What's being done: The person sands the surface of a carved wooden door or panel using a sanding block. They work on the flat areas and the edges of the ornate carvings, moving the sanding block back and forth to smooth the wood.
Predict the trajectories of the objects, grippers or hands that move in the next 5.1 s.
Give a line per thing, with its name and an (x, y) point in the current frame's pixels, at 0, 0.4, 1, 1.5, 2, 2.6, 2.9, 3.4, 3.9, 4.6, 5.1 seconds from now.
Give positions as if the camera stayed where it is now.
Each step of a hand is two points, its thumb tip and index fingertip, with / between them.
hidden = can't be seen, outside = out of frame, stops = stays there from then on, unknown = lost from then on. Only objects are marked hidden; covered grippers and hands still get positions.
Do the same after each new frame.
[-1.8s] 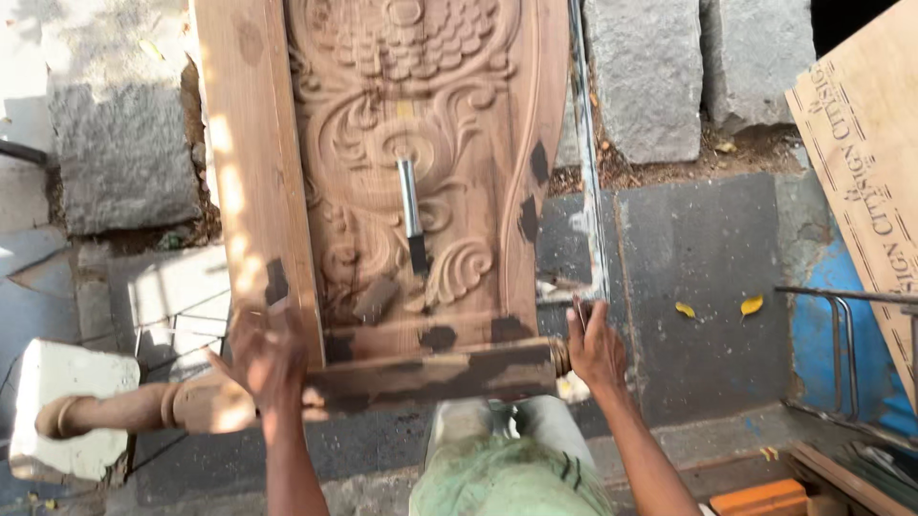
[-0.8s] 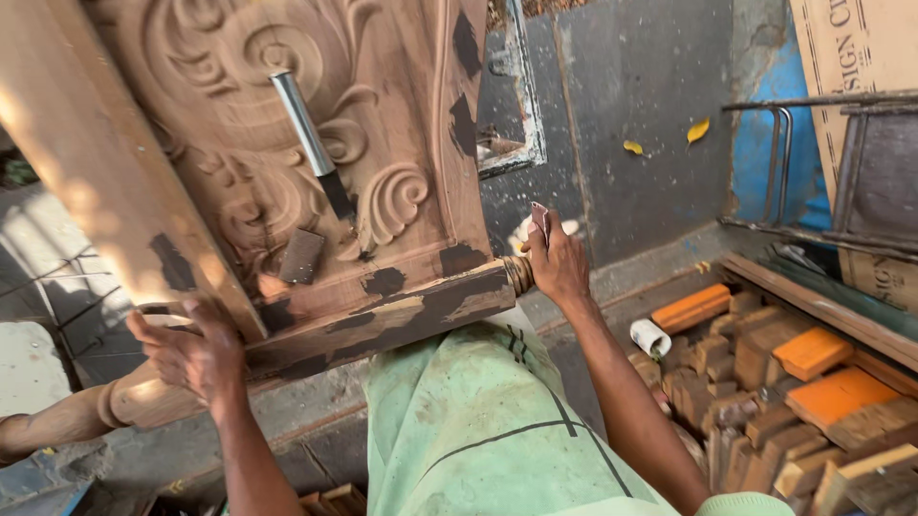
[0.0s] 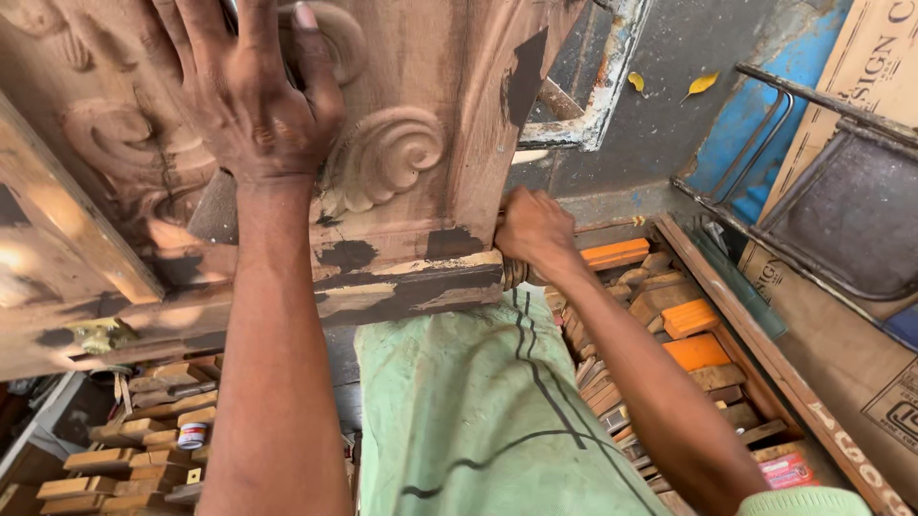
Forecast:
small folded maroon sandpaper: (523, 223) (503, 224) (498, 241) (501, 239) (568, 243) (508, 268) (506, 270) (512, 262) (505, 286) (578, 305) (517, 247)
left hand: (294, 19)/outside (297, 26)/outside (302, 30)/outside (307, 31)/outside (287, 48)/outside (279, 52)/outside (277, 50)/outside (278, 50)/outside (266, 32)/outside (260, 37)/outside unknown
right hand: (499, 218)/(511, 205) (510, 232)/(506, 232) (527, 250)/(503, 240) (498, 238)/(498, 227) (567, 247)/(572, 219) (516, 285)/(519, 258) (518, 276)/(510, 247) (514, 273)/(521, 244) (513, 303)/(518, 268) (583, 319)/(578, 303) (515, 254)/(522, 246)

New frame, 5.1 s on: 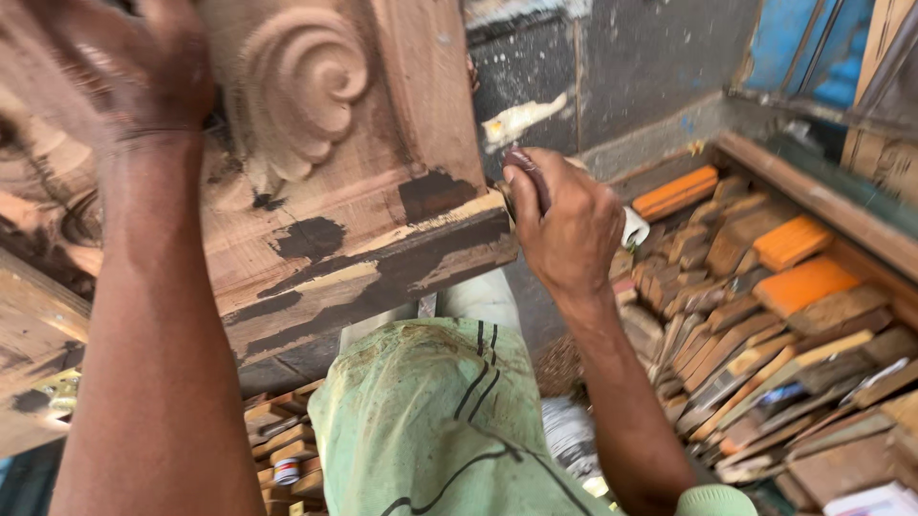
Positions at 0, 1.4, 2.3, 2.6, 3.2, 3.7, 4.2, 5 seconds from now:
small folded maroon sandpaper: (524, 172) (537, 226) (535, 204) (537, 179) (534, 176) (534, 132) (518, 149) (496, 172)
right hand: (523, 180)/(531, 169) (543, 237)/(547, 235) (521, 189)/(541, 198) (505, 165)/(522, 182) (521, 185)/(540, 180) (503, 121)/(535, 133) (496, 154)/(479, 143) (489, 156)/(491, 160)

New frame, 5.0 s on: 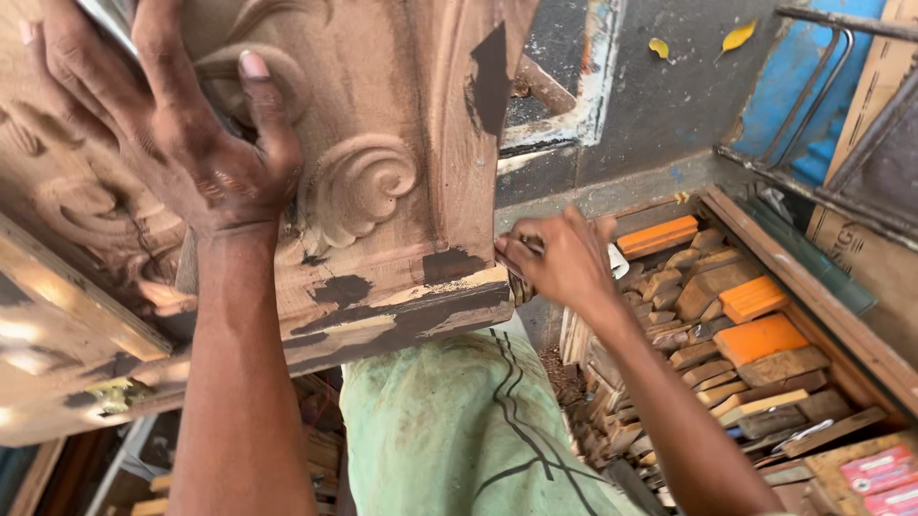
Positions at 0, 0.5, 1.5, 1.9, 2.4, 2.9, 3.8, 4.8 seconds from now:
small folded maroon sandpaper: (512, 251) (494, 223) (531, 226) (547, 227) (513, 237) (512, 216) hidden hidden
right hand: (509, 238)/(509, 239) (518, 227)/(509, 212) (511, 248)/(517, 258) (562, 243)/(564, 209) (510, 249)/(511, 247) (506, 238)/(499, 240) (567, 253)/(544, 241) (520, 241)/(513, 226)

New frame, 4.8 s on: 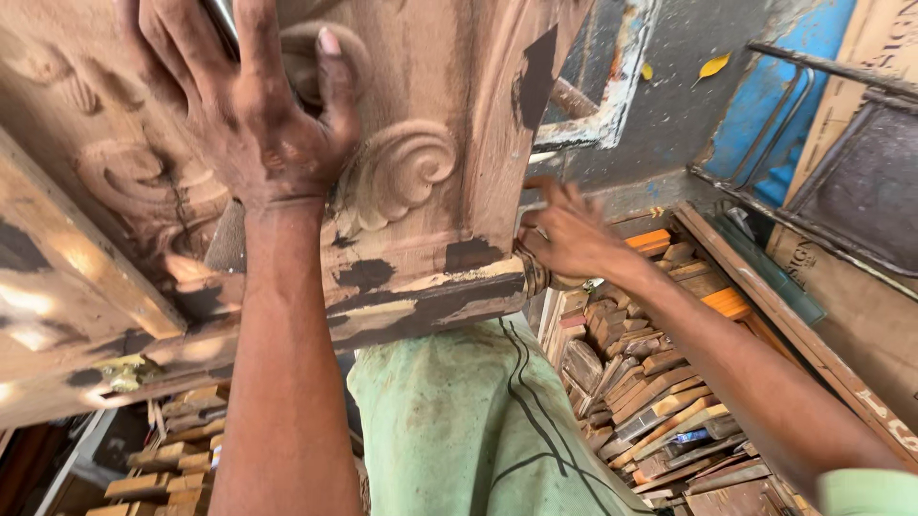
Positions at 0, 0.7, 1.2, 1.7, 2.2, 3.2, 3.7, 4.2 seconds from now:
small folded maroon sandpaper: hidden hidden hidden (518, 251) (521, 205) (394, 105) (394, 105) (439, 143)
right hand: (527, 240)/(519, 226) (549, 298)/(518, 254) (551, 307)/(513, 259) (551, 279)/(522, 244) (531, 213)/(518, 197) (543, 255)/(544, 251) (404, 151)/(415, 137) (428, 138)/(433, 134)

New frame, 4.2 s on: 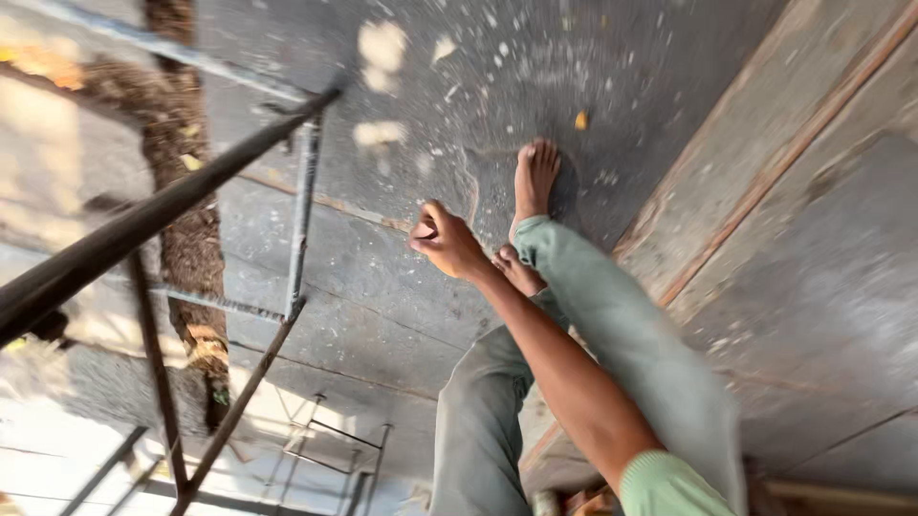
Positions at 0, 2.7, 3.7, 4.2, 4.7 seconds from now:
left hand: (134, 478)/(78, 473) outside outside outside outside
right hand: (409, 242)/(419, 225) outside outside outside outside

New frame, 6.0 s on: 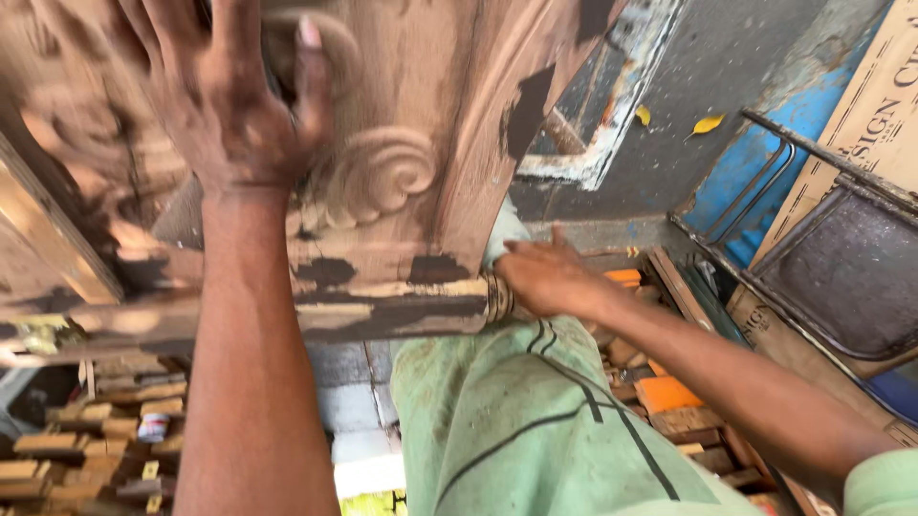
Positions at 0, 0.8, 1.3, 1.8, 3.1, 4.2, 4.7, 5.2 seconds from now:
small folded maroon sandpaper: hidden hidden (510, 239) (569, 278) (481, 292) hidden hidden hidden
left hand: (292, 52)/outside (298, 48)/outside (294, 60)/outside (288, 60)/outside (507, 254)/(499, 209) (543, 330)/(560, 303) (517, 323)/(519, 286) (515, 318)/(511, 282)
right hand: (531, 276)/(514, 278) (544, 281)/(498, 258) (531, 275)/(509, 244) (591, 294)/(548, 251) (488, 306)/(492, 287) (471, 275)/(471, 265) unknown

